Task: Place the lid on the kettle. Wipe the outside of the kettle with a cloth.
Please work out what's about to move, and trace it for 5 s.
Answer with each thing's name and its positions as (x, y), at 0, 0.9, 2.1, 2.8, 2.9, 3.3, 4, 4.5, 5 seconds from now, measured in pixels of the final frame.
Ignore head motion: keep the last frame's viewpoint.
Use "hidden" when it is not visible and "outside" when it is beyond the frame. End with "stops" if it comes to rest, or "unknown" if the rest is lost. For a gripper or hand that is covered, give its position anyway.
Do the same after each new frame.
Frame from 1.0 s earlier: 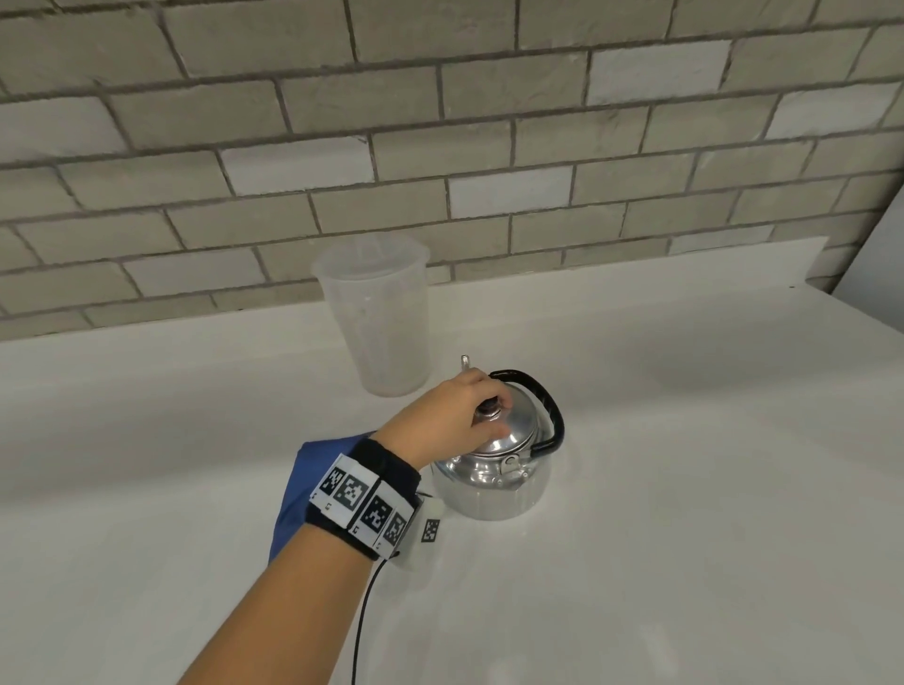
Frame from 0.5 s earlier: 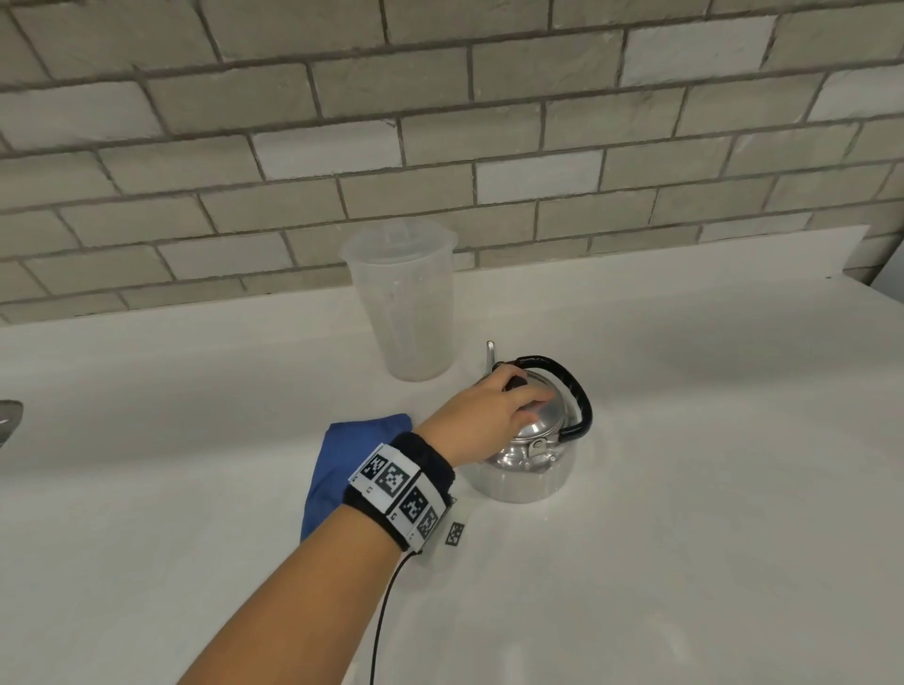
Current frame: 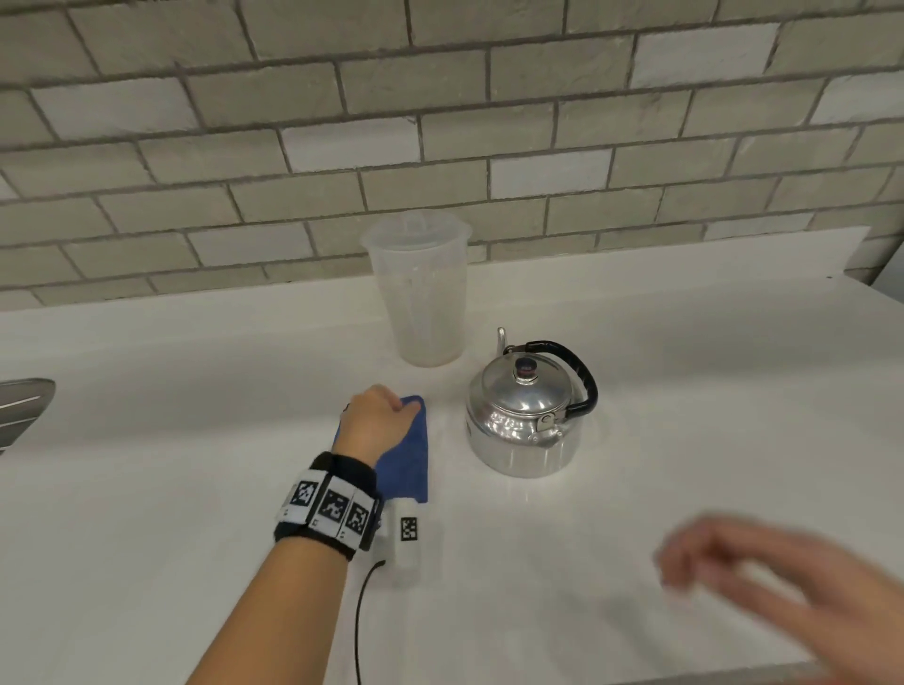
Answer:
metal kettle lid with black knob: (525, 381) (525, 381) (453, 392) (463, 390) (468, 391) (475, 382) (486, 380) stops
silver kettle with black handle: (524, 419) (519, 426) (461, 426) (472, 424) (477, 425) (483, 420) stops
blue cloth: (397, 429) (472, 415) (432, 429) (434, 431) (436, 434) (427, 438) (458, 430) (484, 467) (380, 444)

